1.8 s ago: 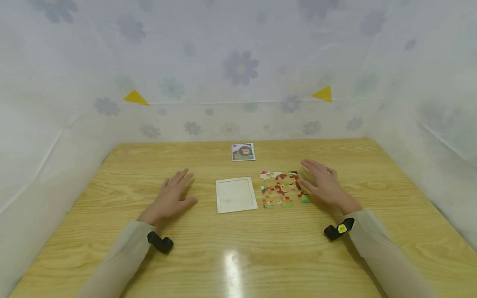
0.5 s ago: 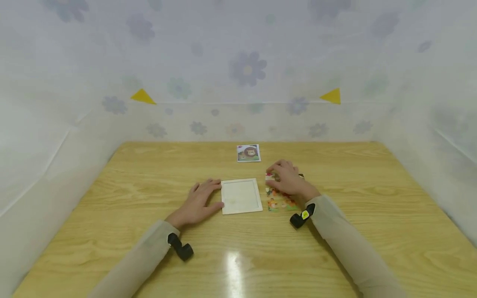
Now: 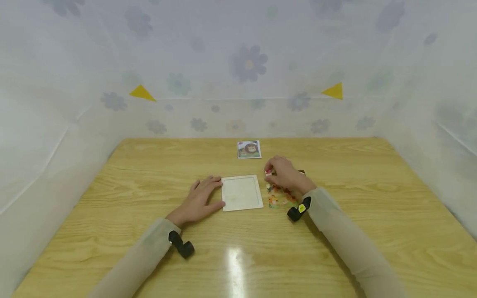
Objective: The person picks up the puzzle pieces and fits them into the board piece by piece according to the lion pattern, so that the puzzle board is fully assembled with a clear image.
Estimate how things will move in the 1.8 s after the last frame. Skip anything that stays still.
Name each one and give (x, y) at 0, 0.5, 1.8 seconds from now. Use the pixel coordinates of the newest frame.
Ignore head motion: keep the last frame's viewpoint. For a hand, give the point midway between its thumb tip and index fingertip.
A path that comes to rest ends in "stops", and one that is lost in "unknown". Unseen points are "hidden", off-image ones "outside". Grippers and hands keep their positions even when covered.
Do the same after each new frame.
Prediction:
white puzzle piece with pink logo: (269, 173) (251, 177) (228, 184)
right hand: (266, 175) (250, 176) (232, 181)

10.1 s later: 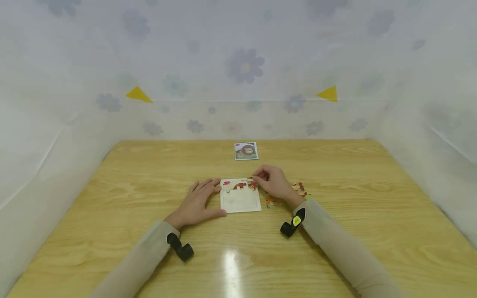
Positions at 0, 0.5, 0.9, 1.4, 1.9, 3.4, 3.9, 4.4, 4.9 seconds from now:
green and orange puzzle piece: hidden hidden hidden hidden (268, 185) (230, 189) (228, 191) stops
right hand: (255, 178) (250, 180) (250, 180) (261, 179) (266, 188) (231, 189) (232, 189) (230, 191) (233, 193)

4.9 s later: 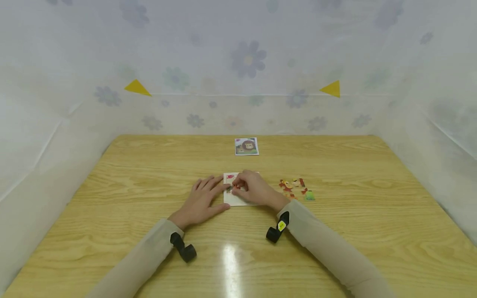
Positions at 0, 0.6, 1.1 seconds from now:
right hand: (234, 189) (232, 187) (253, 179)

